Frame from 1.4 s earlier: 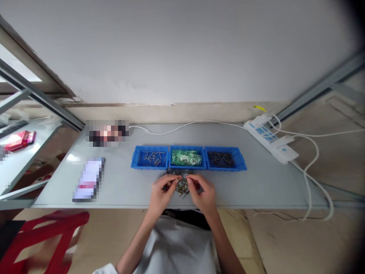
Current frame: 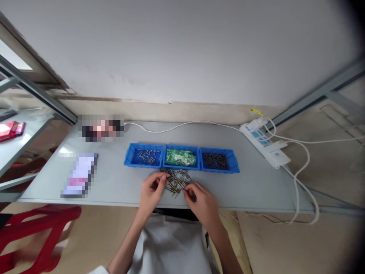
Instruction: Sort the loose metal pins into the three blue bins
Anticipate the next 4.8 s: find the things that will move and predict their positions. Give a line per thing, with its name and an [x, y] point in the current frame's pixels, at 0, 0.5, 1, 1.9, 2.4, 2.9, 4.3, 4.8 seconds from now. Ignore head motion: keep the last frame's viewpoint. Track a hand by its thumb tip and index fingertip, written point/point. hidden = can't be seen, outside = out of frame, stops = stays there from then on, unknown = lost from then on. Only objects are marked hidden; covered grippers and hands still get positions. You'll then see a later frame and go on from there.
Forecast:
small dark metal pin: hidden [183, 188] [184, 187] [174, 179] [175, 181] [176, 180] hidden hidden
left hand: [165, 175]/[169, 177] [167, 175]/[170, 177] [168, 176]/[171, 178] [171, 182]/[173, 181] [173, 182]/[175, 182] [172, 181]/[175, 181] [172, 182]/[174, 180] [164, 177]/[168, 181]
right hand: [187, 189]/[186, 194] [187, 188]/[186, 193] [186, 186]/[186, 192] [178, 185]/[175, 181] [179, 184]/[176, 182] [180, 183]/[177, 181] [208, 168]/[207, 166] [188, 187]/[186, 185]

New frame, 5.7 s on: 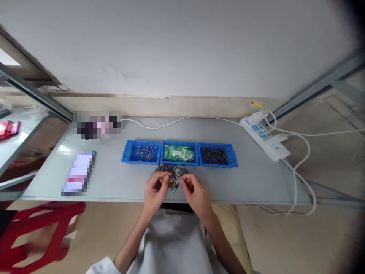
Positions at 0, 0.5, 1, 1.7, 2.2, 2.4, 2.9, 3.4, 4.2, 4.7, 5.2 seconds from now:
small dark metal pin: [180, 178] [178, 174] [177, 176] [173, 180] [173, 180] [173, 180] hidden hidden hidden hidden hidden
left hand: [168, 175]/[171, 175] [166, 175]/[168, 176] [172, 177]/[177, 177] [171, 180]/[177, 168] [173, 181]/[179, 170] [173, 182]/[180, 170] [171, 178]/[174, 170] [165, 174]/[171, 173] [175, 181]/[180, 180] stops
right hand: [181, 180]/[181, 181] [182, 178]/[178, 176] [182, 179]/[178, 178] [176, 182]/[172, 179] [175, 183]/[173, 181] [176, 183]/[174, 180] [201, 164]/[199, 163] [185, 180]/[185, 179] [179, 180]/[179, 182] [184, 177]/[180, 178] [177, 181]/[175, 180]

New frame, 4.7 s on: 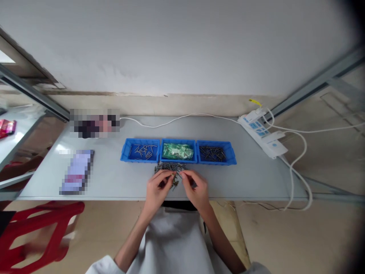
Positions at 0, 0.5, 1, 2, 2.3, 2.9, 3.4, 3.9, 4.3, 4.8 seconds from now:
small dark metal pin: [177, 173] [175, 176] [214, 153] hidden hidden hidden hidden hidden hidden hidden
small dark metal pin: hidden hidden hidden [179, 173] [176, 176] [174, 175] [175, 175] [177, 175] [178, 176] [175, 181]
left hand: [173, 176]/[176, 175] [174, 177]/[177, 177] [170, 173]/[174, 176] [169, 173]/[173, 175] [174, 177]/[176, 177] [170, 174]/[170, 174] [171, 174]/[171, 168] [174, 177]/[173, 176] [177, 180]/[172, 181] [176, 180]/[173, 181]
right hand: [184, 174]/[180, 176] [177, 179]/[175, 178] [216, 155]/[216, 153] [182, 174]/[181, 175] [179, 178]/[177, 178] [180, 181]/[173, 176] [182, 181]/[176, 178] [183, 180]/[177, 177] [183, 179]/[177, 176] [178, 184]/[174, 181]

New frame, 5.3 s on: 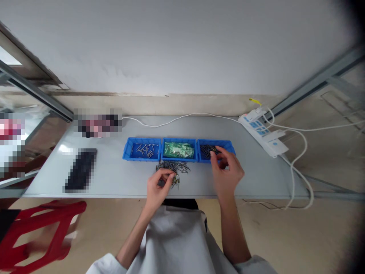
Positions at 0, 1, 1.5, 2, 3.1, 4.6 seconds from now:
right hand: [215, 153]/[216, 150] [183, 176]/[183, 177] [175, 176]/[175, 177] [183, 175]/[181, 176] [179, 173]/[176, 173] [178, 173]/[175, 173]

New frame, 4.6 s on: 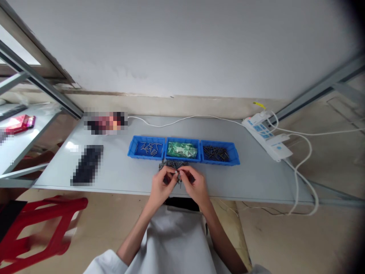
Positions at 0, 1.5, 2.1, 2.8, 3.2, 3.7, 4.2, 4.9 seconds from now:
small dark metal pin: hidden [168, 177] [165, 175] [177, 169] [179, 171] [179, 170] [192, 164] hidden
left hand: [176, 174]/[175, 176] [154, 166]/[157, 162] [155, 166]/[157, 164] [173, 171]/[173, 171] [177, 173]/[176, 173] [177, 173]/[179, 173] [176, 172]/[179, 170] [158, 171]/[162, 171]
right hand: [181, 172]/[178, 172] [170, 180]/[168, 180] [168, 175]/[167, 178] [183, 171]/[179, 171] [182, 171]/[179, 172] [182, 174]/[180, 170] [196, 165]/[193, 164] [176, 185]/[175, 184]

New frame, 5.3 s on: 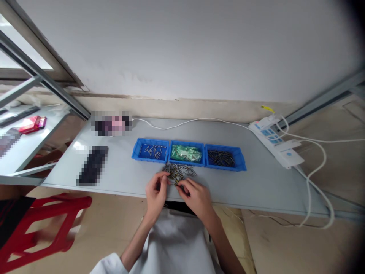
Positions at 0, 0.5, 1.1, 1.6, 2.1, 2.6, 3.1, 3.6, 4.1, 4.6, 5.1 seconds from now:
small dark metal pin: [176, 185] [179, 181] [181, 179] [184, 179] [180, 175] [179, 179] [229, 155] hidden hidden hidden hidden
left hand: [166, 175]/[169, 175] [174, 182]/[177, 178] [178, 181]/[183, 180] [181, 180]/[184, 180] [177, 178]/[179, 178] [178, 180]/[179, 180] [167, 176]/[171, 173] [168, 175]/[172, 173] [169, 175]/[174, 173] [170, 175]/[175, 175] [180, 182]/[182, 183]
right hand: [178, 185]/[178, 188] [182, 182]/[182, 184] [183, 180]/[184, 183] [189, 182]/[185, 180] [185, 178]/[181, 177] [180, 182]/[179, 181] [230, 155]/[232, 154] [187, 185]/[187, 184] [187, 185]/[185, 187] [190, 185]/[188, 187] [188, 178]/[186, 180]

